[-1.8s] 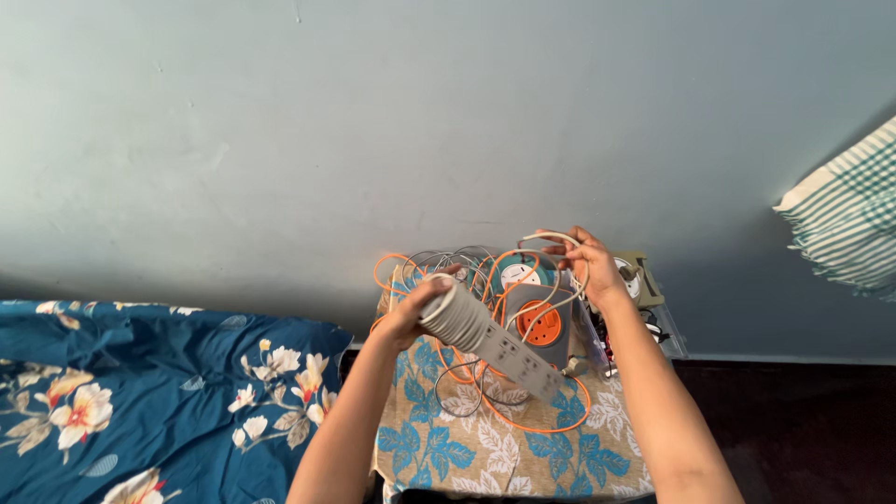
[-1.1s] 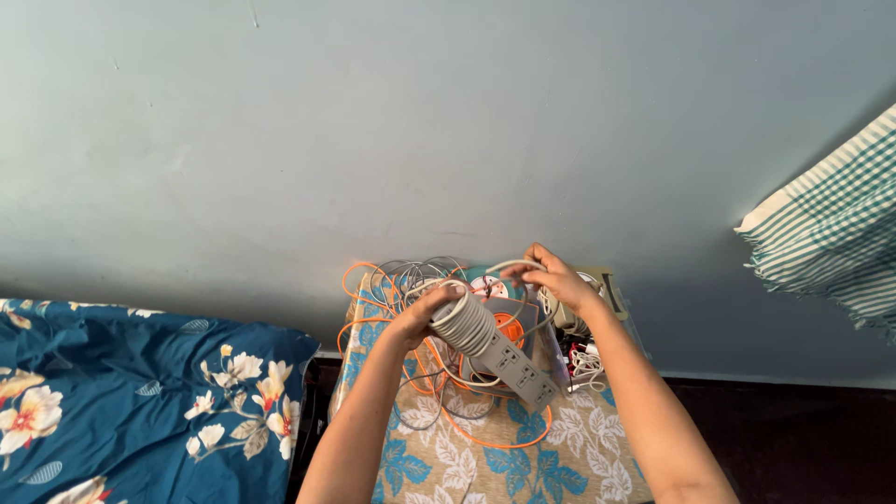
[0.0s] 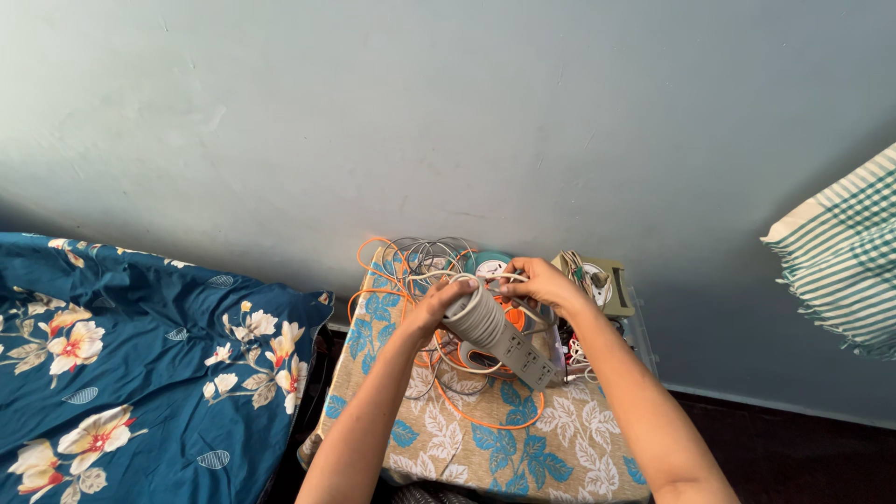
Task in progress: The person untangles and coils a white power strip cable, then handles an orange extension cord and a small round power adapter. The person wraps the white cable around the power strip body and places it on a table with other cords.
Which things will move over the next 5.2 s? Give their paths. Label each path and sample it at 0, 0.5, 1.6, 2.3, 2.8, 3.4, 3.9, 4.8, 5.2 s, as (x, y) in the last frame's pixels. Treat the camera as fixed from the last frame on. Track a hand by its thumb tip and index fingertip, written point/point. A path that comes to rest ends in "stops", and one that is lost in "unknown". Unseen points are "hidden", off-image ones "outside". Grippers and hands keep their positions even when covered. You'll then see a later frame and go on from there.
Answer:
white power strip with coiled cable: (501, 336) (493, 362) (503, 357) (506, 369) (487, 361) (462, 354) (462, 350) (446, 349) (447, 352)
left hand: (469, 283)/(477, 289) (481, 310)/(480, 286) (488, 308)/(493, 289) (502, 327)/(508, 312) (478, 317)/(482, 314) (441, 296)/(444, 303) (435, 294)/(442, 306) (404, 310)/(416, 315) (403, 310)/(410, 311)
right hand: (501, 288)/(504, 286) (517, 278)/(518, 276) (504, 295)/(510, 290) (496, 284)/(501, 278) (610, 179)/(620, 162) (739, 205)/(723, 204) (554, 239)/(564, 226) (441, 311)/(435, 302) (444, 304)/(439, 303)

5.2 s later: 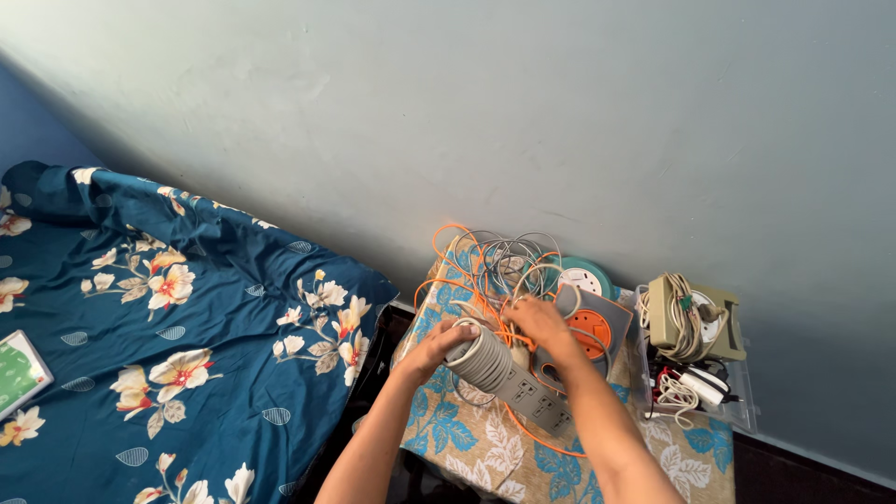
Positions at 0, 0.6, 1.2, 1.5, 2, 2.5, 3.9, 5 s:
white power strip with coiled cable: (508, 378) (511, 378) (526, 305) (526, 263) (551, 238) (587, 289) (511, 304) (520, 239)
left hand: (470, 331)/(476, 328) (476, 321)/(493, 323) (410, 270)/(454, 275) (394, 258)/(446, 255) (402, 228)/(461, 229) (423, 235)/(485, 250) (425, 235)/(462, 239) (388, 271)/(441, 252)
right hand: (512, 321)/(506, 319) (620, 254)/(627, 251) (650, 304)/(668, 300) (625, 303)/(653, 301) (603, 292)/(625, 278) (515, 263)/(522, 245) (621, 255)/(616, 255) (525, 328)/(511, 305)

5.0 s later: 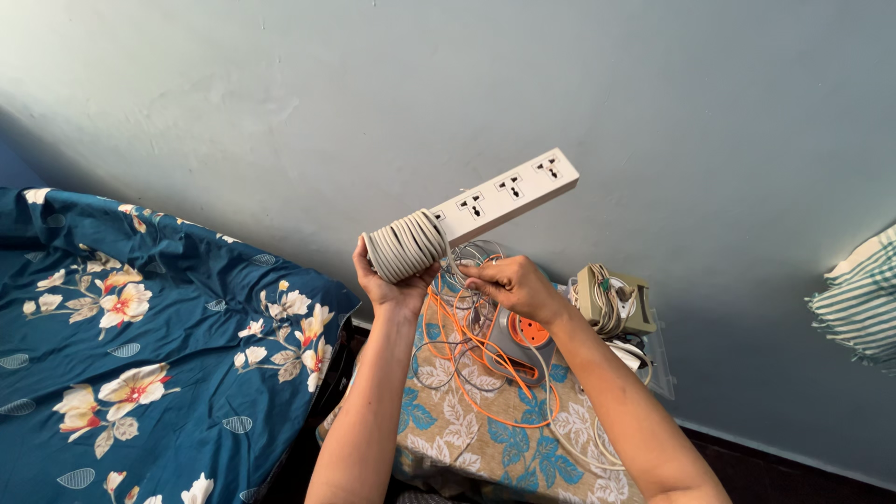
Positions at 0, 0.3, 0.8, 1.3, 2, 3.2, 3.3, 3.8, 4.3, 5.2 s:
white power strip with coiled cable: (466, 214) (495, 220) (518, 251) (505, 278) (502, 330) (454, 213) (452, 210) (481, 216) (515, 286) (515, 314)
left hand: (355, 243)/(401, 229) (369, 244)/(417, 230) (390, 238)/(436, 234) (391, 236)/(429, 238) (417, 258)/(452, 268) (354, 252)/(388, 232) (352, 253)/(387, 231) (366, 250)/(411, 228) (398, 232)/(424, 234) (401, 243)/(449, 255)
right hand: (472, 286)/(460, 268) (475, 276)/(473, 278) (489, 252)/(493, 245) (473, 251)/(477, 243) (494, 240)/(524, 226) (460, 265)/(447, 231) (459, 273)/(447, 239) (480, 268)/(480, 280) (493, 268)/(496, 255) (483, 277)/(502, 252)

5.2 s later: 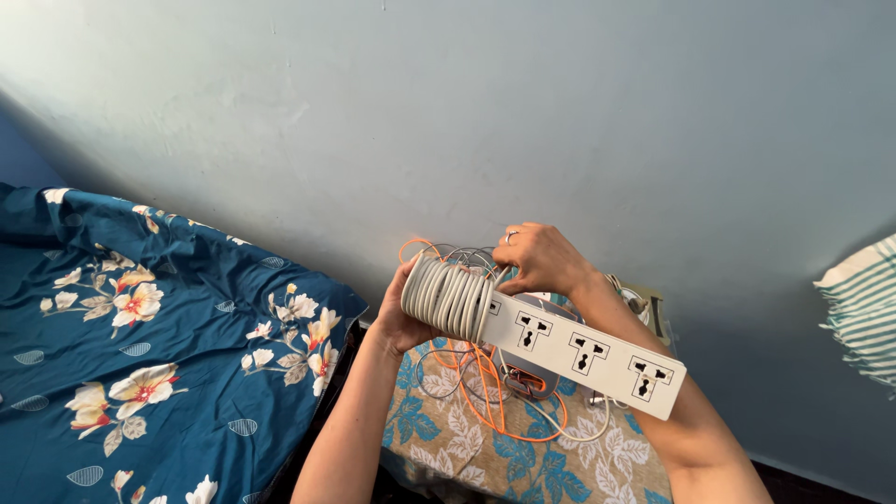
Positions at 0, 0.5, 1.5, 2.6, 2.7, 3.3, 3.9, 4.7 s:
white power strip with coiled cable: (529, 332) (531, 335) (531, 342) (470, 286) (471, 285) (469, 244) (486, 213) (533, 274)
left hand: (412, 256)/(461, 268) (410, 263)/(463, 277) (397, 282)/(455, 279) (402, 262)/(421, 250) (403, 258)/(420, 247) (382, 245)/(402, 233) (370, 255)/(418, 231) (388, 241)/(439, 241)
right hand: (496, 292)/(516, 266) (497, 296)/(515, 272) (500, 281)/(523, 258) (506, 251)/(498, 241) (506, 250)/(497, 241) (497, 244)/(485, 224) (482, 265)/(480, 226) (509, 243)/(523, 241)

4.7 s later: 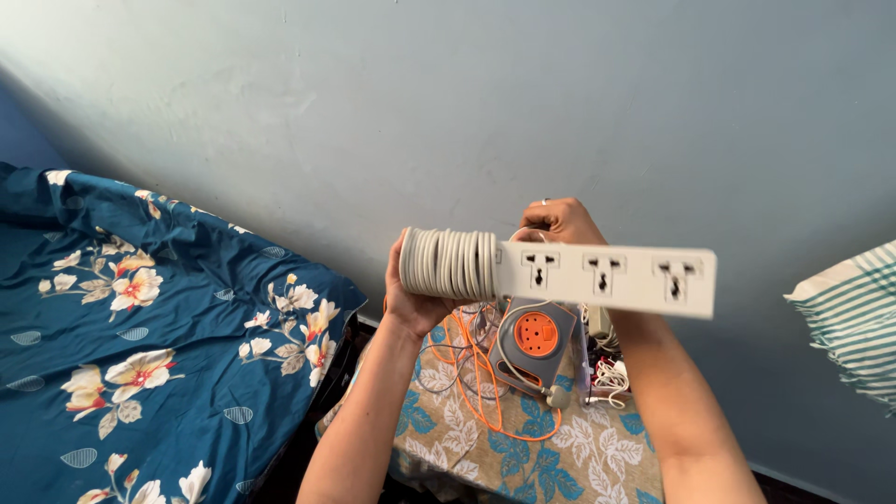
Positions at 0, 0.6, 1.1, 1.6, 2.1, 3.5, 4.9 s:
white power strip with coiled cable: (539, 272) (534, 287) (534, 273) (527, 301) (479, 276) (496, 218) (521, 318)
left hand: (398, 232)/(449, 235) (395, 245)/(448, 241) (397, 259)/(454, 248) (395, 249)/(437, 251) (410, 248)/(430, 241) (375, 221)/(426, 213) (419, 230)/(461, 247)
right hand: (517, 240)/(530, 239) (497, 249)/(516, 243) (492, 245)/(526, 241) (511, 251)/(549, 246) (525, 244)/(516, 231) (477, 267)/(482, 239) (531, 296)/(525, 291)

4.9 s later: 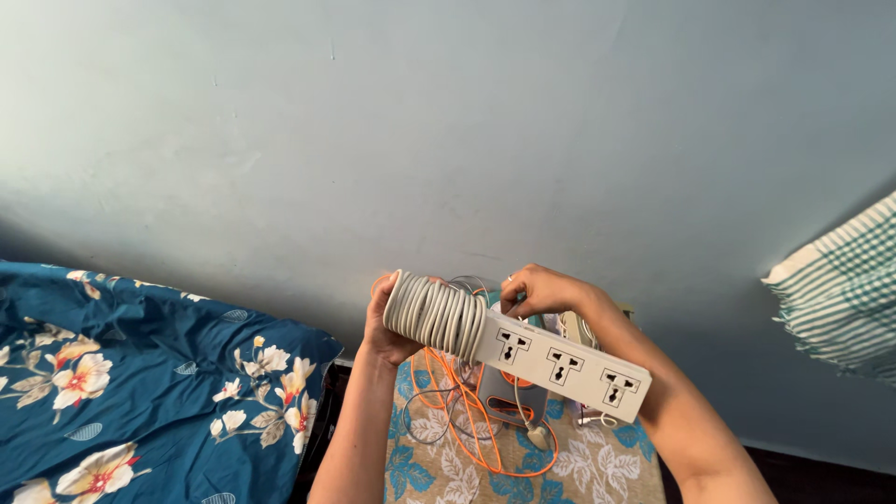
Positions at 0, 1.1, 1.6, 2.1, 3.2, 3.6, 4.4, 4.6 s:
white power strip with coiled cable: (510, 343) (517, 351) (517, 354) (510, 331) (501, 324) (500, 322) (509, 336) (510, 341)
left hand: (392, 274)/(436, 283) (412, 296)/(441, 297) (410, 303)/(450, 306) (400, 299)/(434, 295) (405, 289)/(443, 290) (404, 284)/(450, 285) (411, 296)/(451, 297) (414, 298)/(454, 301)
right hand: (514, 317)/(507, 313) (485, 303)/(494, 291) (485, 303)/(491, 291) (503, 324)/(488, 291) (494, 347)/(483, 295) (494, 346)/(483, 292) (501, 356)/(477, 313) (501, 358)/(480, 302)

